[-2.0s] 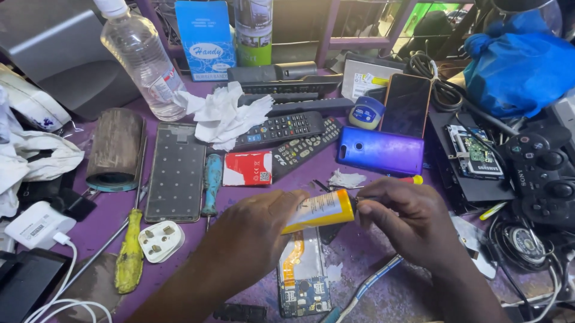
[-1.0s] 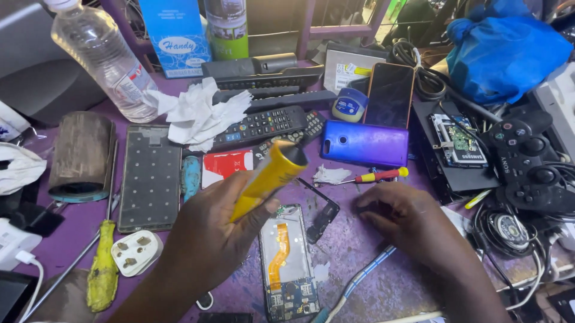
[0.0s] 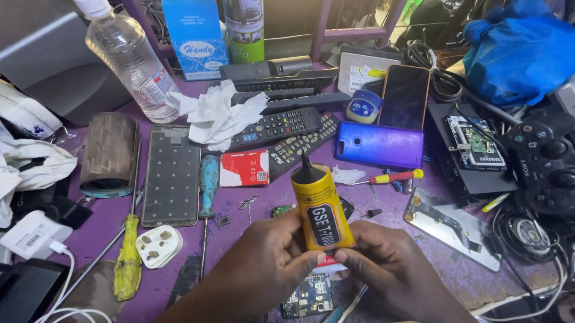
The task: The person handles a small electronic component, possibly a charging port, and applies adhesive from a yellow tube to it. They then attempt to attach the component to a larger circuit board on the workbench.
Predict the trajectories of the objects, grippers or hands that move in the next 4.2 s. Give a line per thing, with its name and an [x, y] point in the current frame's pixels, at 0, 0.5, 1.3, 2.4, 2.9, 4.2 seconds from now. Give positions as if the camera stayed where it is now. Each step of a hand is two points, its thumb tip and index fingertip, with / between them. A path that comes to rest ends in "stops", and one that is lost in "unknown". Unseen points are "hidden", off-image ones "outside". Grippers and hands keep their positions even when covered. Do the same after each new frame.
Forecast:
yellow glue tube: [322, 215] [361, 224] [356, 234] [429, 193] [423, 202] [400, 213]
small green circuit board with metal component: [284, 211] [284, 211] [284, 211] [284, 211] [299, 206] [297, 210]
left hand: [320, 257]/[332, 231] [335, 275]/[343, 215] [337, 264]/[336, 253] [283, 213]/[283, 211] [305, 214]/[304, 206] [308, 221]/[304, 212]
right hand: [337, 256]/[331, 262] [351, 248]/[343, 249] [344, 267]/[330, 223] [444, 230]/[418, 181] [450, 215]/[419, 188] [428, 216]/[396, 212]

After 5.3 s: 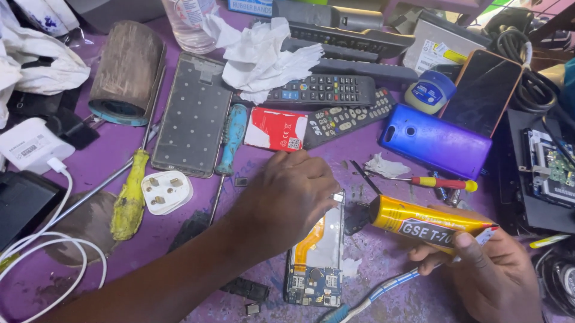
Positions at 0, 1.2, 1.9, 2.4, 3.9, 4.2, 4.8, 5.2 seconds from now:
right hand: [458, 235]/[433, 217] [478, 228]/[464, 209] [466, 227]/[462, 211] [465, 229]/[462, 209] [465, 227]/[461, 210] [466, 227]/[461, 210] [472, 229]/[470, 212] [479, 235]/[473, 215]

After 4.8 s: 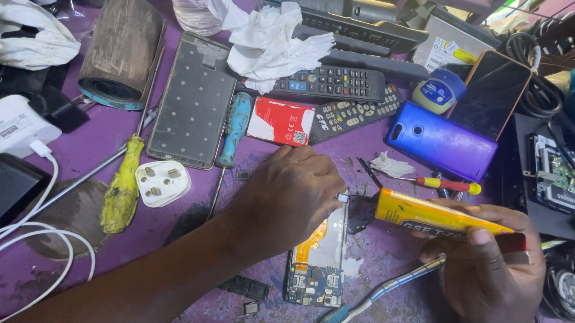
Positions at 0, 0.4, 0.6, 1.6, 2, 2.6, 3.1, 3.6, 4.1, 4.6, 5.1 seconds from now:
yellow glue tube: [438, 220] [442, 224] [437, 224] [438, 224] [436, 226] [432, 224] [438, 226] [476, 231] [562, 258] [398, 233] [321, 213]
left hand: [335, 205]/[330, 197] [337, 206]/[331, 197] [338, 206]/[333, 195] [338, 208]/[329, 197] [338, 208]/[330, 198] [339, 209]/[330, 198] [338, 208]/[330, 197] [338, 211]/[333, 200] [354, 209]/[358, 192] [478, 302]/[467, 246] [321, 234]/[330, 205]
right hand: [480, 232]/[478, 215] [487, 238]/[481, 218] [481, 237]/[476, 218] [481, 238]/[477, 218] [478, 239]/[474, 218] [474, 237]/[470, 217] [485, 238]/[476, 217] [532, 244]/[511, 221] outside [434, 259]/[370, 259] [411, 227]/[408, 213]

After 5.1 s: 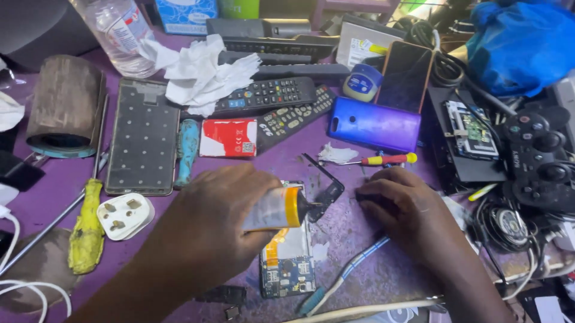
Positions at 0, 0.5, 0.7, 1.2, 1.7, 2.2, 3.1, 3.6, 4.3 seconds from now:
yellow glue tube: [270, 210] [272, 215] [271, 216] [275, 220] [278, 222] [269, 212] [217, 153] [194, 142] [186, 111]
small black glue cap: [361, 195] [341, 209] [336, 212] [336, 214] [337, 212] [347, 213] [331, 168] [338, 160] [338, 165]
left hand: [274, 229]/[276, 201] [272, 241]/[273, 192] [268, 241]/[270, 196] [259, 240]/[270, 201] [262, 241]/[273, 202] [261, 231]/[269, 194] [251, 158]/[231, 131] [210, 154]/[184, 120] [219, 74]/[174, 67]
right hand: [362, 206]/[357, 194] [342, 223]/[343, 208] [338, 224]/[340, 211] [337, 228]/[339, 211] [338, 225]/[340, 209] [347, 226]/[351, 210] [331, 175]/[324, 168] [341, 170]/[335, 161] [336, 174]/[334, 166]

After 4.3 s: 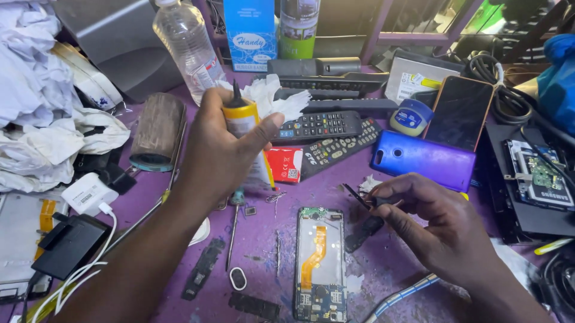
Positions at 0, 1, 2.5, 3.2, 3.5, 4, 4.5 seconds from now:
yellow glue tube: [249, 144] [263, 176] stops
small black glue cap: [381, 203] [369, 211] [367, 214] [366, 215] [360, 218] [354, 220] [353, 220]
left hand: [279, 118]/[244, 110] [233, 157]/[200, 118] [334, 228]/[335, 213] [334, 227]/[332, 218] stops
right hand: [379, 211]/[378, 203] [368, 220]/[365, 211] [367, 224]/[362, 215] [366, 224]/[363, 215] [358, 226]/[355, 213] [354, 229]/[352, 219] [354, 230]/[351, 218]

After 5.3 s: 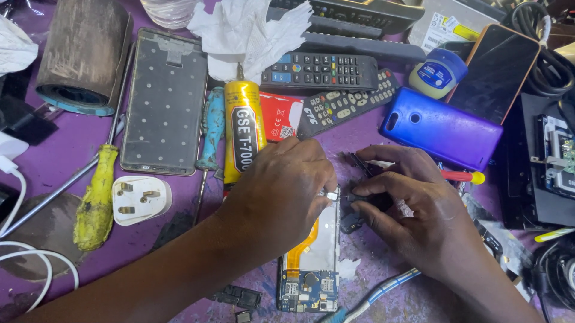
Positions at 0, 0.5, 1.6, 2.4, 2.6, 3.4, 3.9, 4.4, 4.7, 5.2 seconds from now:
yellow glue tube: [243, 133] [243, 133] [243, 133] [248, 140] [251, 137] [245, 118] [243, 99] [222, 72] [240, 110] [290, 175]
small black glue cap: [357, 197] [357, 200] [361, 198] [376, 192] [378, 194] [381, 195] [367, 156] [333, 39] [390, 111] [386, 174]
small green circuit board with metal component: [329, 195] [329, 195] [329, 195] [317, 190] stops
crumpled white tissue: [248, 34] [248, 34] [248, 34] [248, 34] [248, 34] [283, 4] [302, 31] [301, 16] [297, 28] [297, 28]
left hand: [328, 206]/[328, 193] [329, 205]/[329, 192] [329, 206]/[329, 193] [275, 125]/[214, 104] [281, 128]/[225, 101] [275, 125]/[224, 95] [273, 118]/[224, 79] [224, 93]/[220, 67] [275, 142]/[265, 115] [333, 212]/[294, 199]
right hand: [355, 208]/[354, 194] [355, 211]/[352, 197] [361, 208]/[358, 195] [373, 204]/[374, 185] [376, 206]/[377, 189] [380, 207]/[381, 191] [365, 172]/[359, 150] [333, 52]/[328, 54] [391, 133]/[392, 118] [383, 192]/[394, 175]

